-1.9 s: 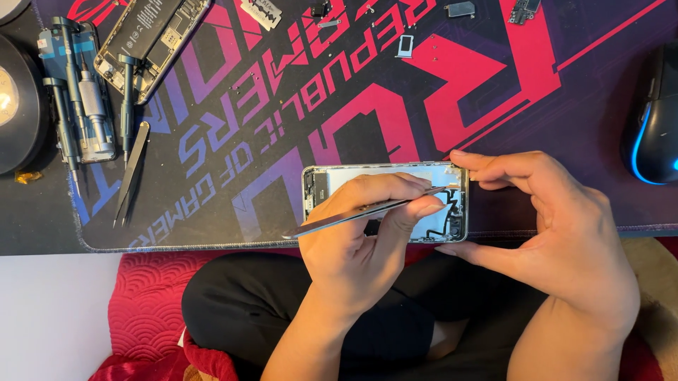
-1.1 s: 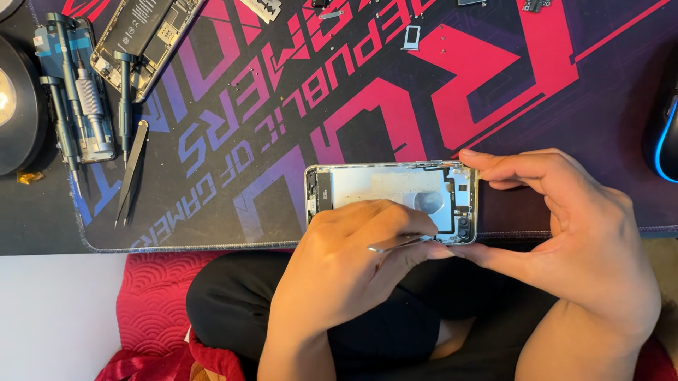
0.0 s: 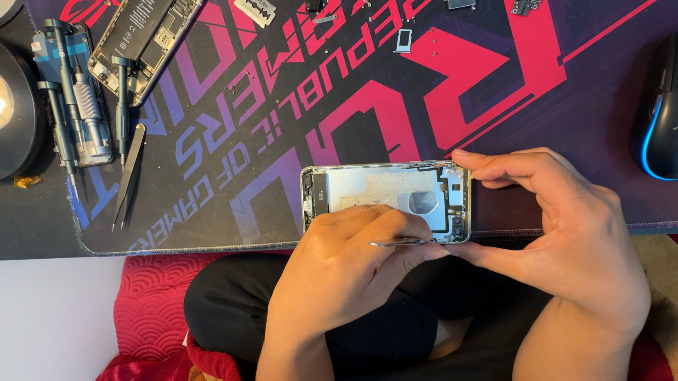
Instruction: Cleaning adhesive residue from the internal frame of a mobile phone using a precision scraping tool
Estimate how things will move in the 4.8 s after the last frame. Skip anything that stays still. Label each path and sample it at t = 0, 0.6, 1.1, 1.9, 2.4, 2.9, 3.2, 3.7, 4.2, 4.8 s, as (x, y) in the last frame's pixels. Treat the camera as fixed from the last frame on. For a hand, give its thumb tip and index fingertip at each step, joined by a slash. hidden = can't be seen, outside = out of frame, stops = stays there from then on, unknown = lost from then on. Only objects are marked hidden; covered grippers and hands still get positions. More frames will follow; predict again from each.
open phone rear housing: (387, 202) (387, 201) (385, 201) (391, 203) (389, 209) (387, 206) (390, 205) (383, 208) (378, 212) (400, 219)
silver perforated tweezers: (403, 242) (408, 244) (373, 255) (91, 251) (70, 77) (86, 73) (92, 80) (220, 151) (340, 217) (294, 193)
black flex cable: (443, 197) (443, 197) (440, 199) (270, 186) (263, 39) (234, 50) (235, 58) stops
left hand: (436, 258)/(419, 238) (435, 251)/(421, 237) (422, 244)/(411, 238) (185, 222)/(133, 223) (119, 62)/(109, 59) (105, 42)/(120, 56) (110, 50)/(121, 61) (247, 221)/(241, 203) (318, 193)/(306, 190) (316, 193)/(309, 188)
right hand: (451, 255)/(484, 175) (445, 253)/(483, 174) (445, 251)/(483, 174) (456, 244)/(496, 171) (456, 248)/(490, 173) (455, 246)/(492, 171) (461, 245)/(496, 171) (450, 243)/(486, 172) (467, 258)/(503, 172) (469, 256)/(513, 197)

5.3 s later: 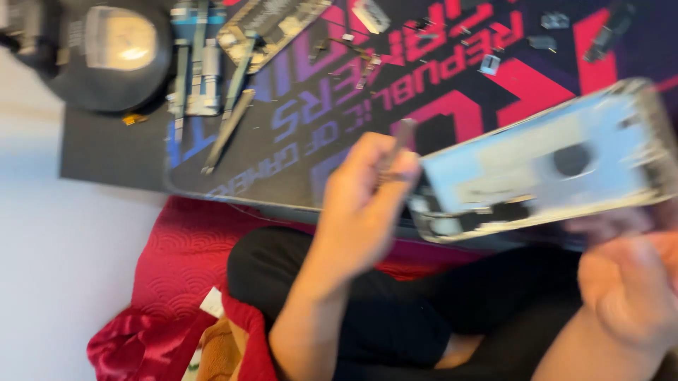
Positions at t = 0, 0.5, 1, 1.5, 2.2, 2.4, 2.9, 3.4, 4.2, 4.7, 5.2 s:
open phone rear housing: (546, 167) (547, 158) (505, 166) (480, 168) (467, 164) (468, 162) (469, 164) (470, 164) (468, 161) (470, 160) (471, 166)
silver perforated tweezers: (392, 153) (189, 108) (193, 119) (196, 129) stops
thick silver screwdriver: hidden hidden (226, 63) (288, 138) (507, 171) (476, 184) (500, 190) (513, 191) (544, 198) (529, 179) (473, 191)
left hand: (410, 167)/(410, 165) (187, 123)/(164, 113) (234, 67)/(220, 77) (294, 144)/(270, 127) (507, 201)/(510, 160) (504, 207)/(515, 171) (529, 211)/(539, 188) (540, 214)/(554, 186) (570, 208)/(586, 199) (572, 179)/(541, 202) (494, 199)/(453, 131)
right hand: (617, 245)/(664, 176) (576, 180)/(566, 157) (531, 179)/(554, 146) (509, 265)/(547, 187) (493, 245)/(525, 210) (493, 247)/(525, 199) (495, 242)/(528, 198) (493, 237)/(528, 191) (509, 224)/(538, 202) (500, 246)/(532, 179) (488, 251)/(537, 206)

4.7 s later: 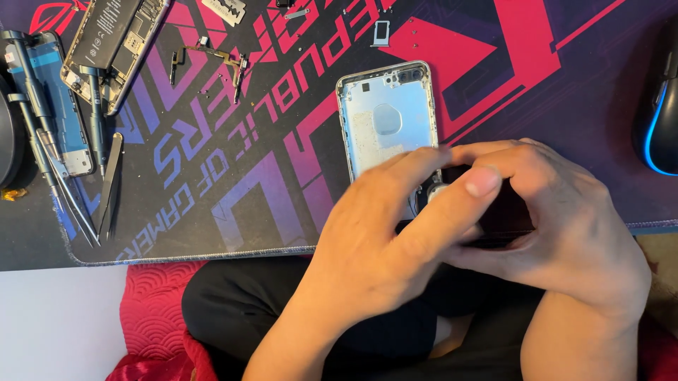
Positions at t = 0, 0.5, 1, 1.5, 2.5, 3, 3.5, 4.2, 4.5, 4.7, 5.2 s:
open phone rear housing: (392, 148) (395, 155) (425, 146) (477, 110) (516, 82) (498, 97) (476, 115) (417, 168) (416, 167) (417, 161) (388, 182)
thick silver screwdriver: (436, 194) (352, 246) (167, 202) (167, 203) outside (37, 152) (47, 151) (61, 151) stops
slim dark green screwdriver: (96, 121) (96, 121) (96, 121) (96, 121) (96, 121) (96, 121) (113, 119) (139, 117) (95, 122) (36, 182) (362, 277)
left hand: (484, 195)/(470, 205) (406, 219)/(278, 188) (195, 180)/(156, 165) (197, 184)/(156, 181) outside (57, 162)/(29, 168) (69, 130)/(34, 135) (186, 129)/(138, 145) (95, 140)/(99, 141) (35, 185)/(63, 167) (418, 276)/(300, 251)
right hand: (445, 249)/(463, 166) (433, 256)/(475, 198) (460, 238)/(488, 173) (544, 161)/(490, 170) (560, 151)/(525, 140) unknown

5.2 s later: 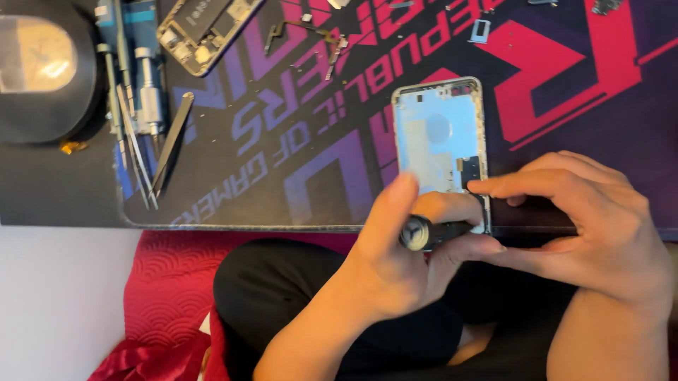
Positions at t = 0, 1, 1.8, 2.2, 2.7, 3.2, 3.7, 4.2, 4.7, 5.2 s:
thick silver screwdriver: (149, 97) (149, 97) (149, 97) (149, 97) (149, 97) (149, 97) (149, 97) (149, 97) (149, 97) (100, 83)
slim dark green screwdriver: (436, 232) (452, 235) (494, 217) (494, 227) (479, 206) (388, 245) (447, 231) (400, 213) (56, 152) (84, 121)
left hand: (487, 237)/(416, 179) (501, 238)/(486, 224) (564, 230)/(542, 194) (533, 236)/(561, 218) (521, 216)/(551, 207) (430, 223)/(345, 151) (468, 226)/(473, 215) (445, 224)/(436, 194) (92, 163)/(31, 122) (132, 80)/(103, 87)
right hand: (473, 253)/(494, 187) (477, 243)/(509, 184) (491, 229)/(516, 193) (497, 229)/(510, 187) (482, 235)/(501, 186) (475, 248)/(500, 185) (474, 254)/(498, 186) (470, 256)/(508, 198) (476, 239)/(493, 173) (477, 244)/(488, 172)

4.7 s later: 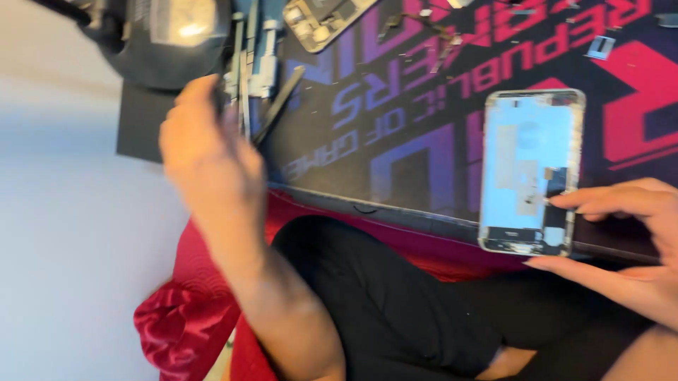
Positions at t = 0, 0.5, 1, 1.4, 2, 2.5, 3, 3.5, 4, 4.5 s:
open phone rear housing: (532, 174) (533, 176) (510, 185) (510, 178) stops
thick silver screwdriver: (267, 64) (262, 50) (402, 213) (481, 276) (475, 278) (530, 300) (523, 286) (513, 268) (518, 275) (499, 262)
slim dark green screwdriver: (219, 101) (230, 79) (239, 61) stops
left hand: (234, 116)/(211, 73) (272, 56)/(250, 58) (444, 212)/(410, 181) (551, 288)/(543, 276) (539, 282)/(560, 265) (565, 311)/(616, 318) (564, 291)/(601, 295) (562, 293)/(583, 285) (559, 293)/(582, 273) (550, 300)/(573, 262)
right hand: (549, 266)/(584, 202) (546, 272)/(576, 201) (530, 278)/(555, 216) (531, 274)/(553, 212) (527, 271)/(554, 211) (533, 267)/(552, 210) (528, 266)/(551, 207) (536, 275)/(551, 211) (536, 265)/(547, 209) (522, 265)/(551, 208)

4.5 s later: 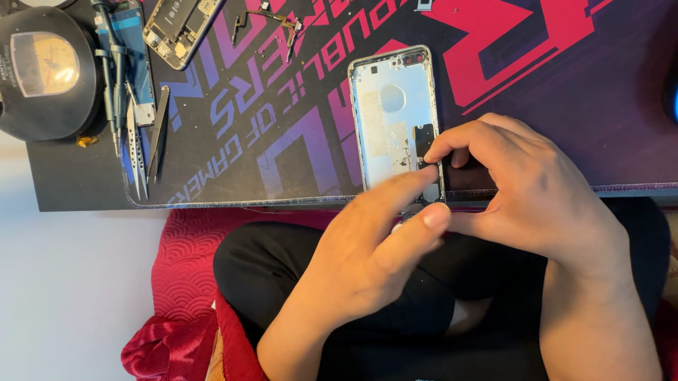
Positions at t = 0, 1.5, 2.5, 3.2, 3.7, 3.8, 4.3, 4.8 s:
open phone rear housing: (397, 131) (407, 135) (425, 124) stops
thick silver screwdriver: (403, 222) (229, 169) (380, 255) (381, 266) (422, 202) (420, 203) (426, 210) (437, 178)
left hand: (448, 247)/(443, 205) (256, 148)/(226, 139) (428, 224)/(400, 203) (419, 229)/(401, 206) (425, 187)/(426, 163) (425, 182)/(423, 158) (420, 187)/(430, 163) (424, 169)/(425, 152)
right hand: (433, 218)/(438, 156) (440, 223)/(443, 155) (455, 225)/(455, 146) (449, 224)/(458, 144) (443, 222)/(465, 140) (443, 221)/(462, 140) (439, 220)/(477, 130) (446, 221)/(488, 126)

